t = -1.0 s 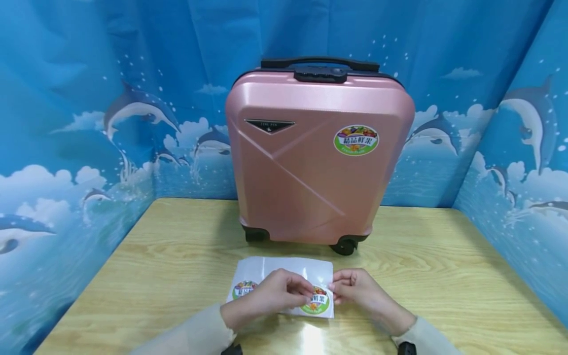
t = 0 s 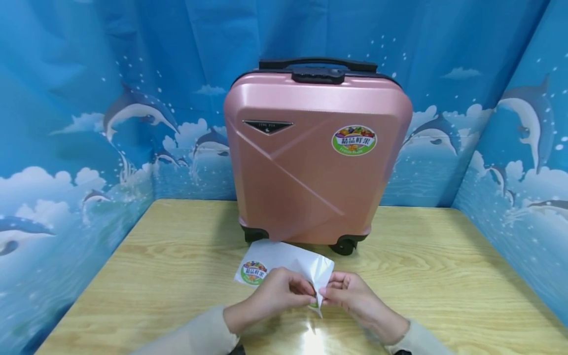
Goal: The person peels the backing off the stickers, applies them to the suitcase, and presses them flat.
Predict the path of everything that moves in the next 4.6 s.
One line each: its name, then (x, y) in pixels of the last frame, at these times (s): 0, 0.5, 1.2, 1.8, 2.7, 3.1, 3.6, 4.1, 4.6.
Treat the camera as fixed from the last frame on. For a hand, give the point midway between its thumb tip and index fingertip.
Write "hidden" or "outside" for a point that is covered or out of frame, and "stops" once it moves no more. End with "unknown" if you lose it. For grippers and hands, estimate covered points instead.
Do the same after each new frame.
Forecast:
white sticker backing sheet: (285, 273) (285, 273) (289, 271) (290, 269) (295, 269) (295, 271) (291, 279) (287, 283) (287, 285)
oval fruit sticker: (311, 295) (310, 292) (309, 291) (307, 291) (306, 285) (304, 286) (302, 292) (299, 291) (305, 289)
left hand: (315, 302) (315, 301) (315, 302) (312, 304) (306, 295) (301, 288) (297, 287) (295, 283) (295, 276)
right hand: (317, 290) (319, 290) (319, 290) (316, 292) (322, 288) (324, 289) (325, 293) (327, 295) (330, 297)

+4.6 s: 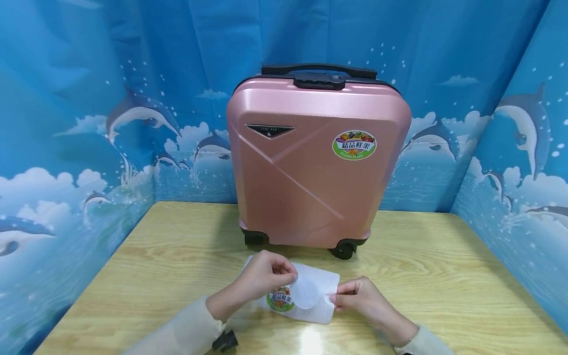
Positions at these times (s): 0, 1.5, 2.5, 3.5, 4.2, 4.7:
oval fruit sticker: (304, 292) (309, 282) (309, 275) (311, 276) (317, 264) (322, 250)
left hand: (295, 279) (302, 274) (307, 277) (297, 271) (301, 263) (306, 249)
right hand: (329, 300) (313, 283) (316, 278) (323, 278) (329, 262) (336, 249)

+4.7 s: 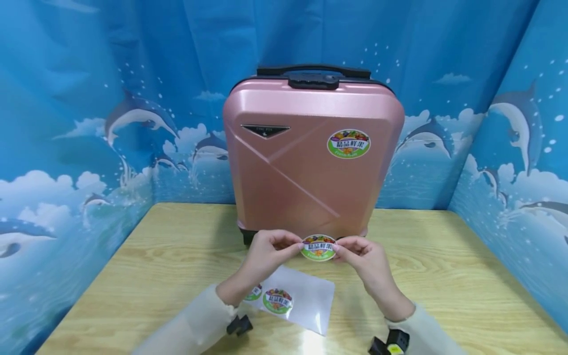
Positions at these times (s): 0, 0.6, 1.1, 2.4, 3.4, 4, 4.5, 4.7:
oval fruit sticker: (319, 248) (324, 222) (331, 207) (343, 180) (343, 177) stops
left hand: (303, 247) (306, 221) (314, 205) (328, 180) (328, 177) stops
right hand: (333, 247) (339, 224) (348, 207) (361, 180) (359, 177) stops

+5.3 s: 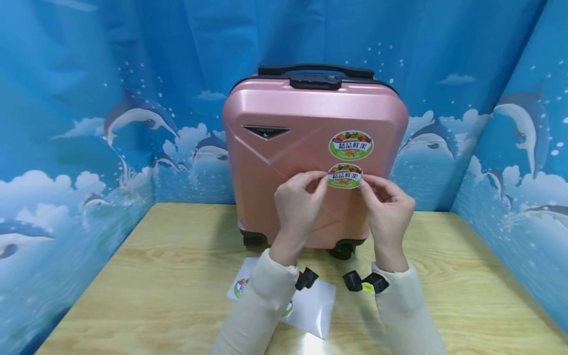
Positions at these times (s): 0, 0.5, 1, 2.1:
left hand: (326, 174) (325, 174) (325, 173) (359, 174)

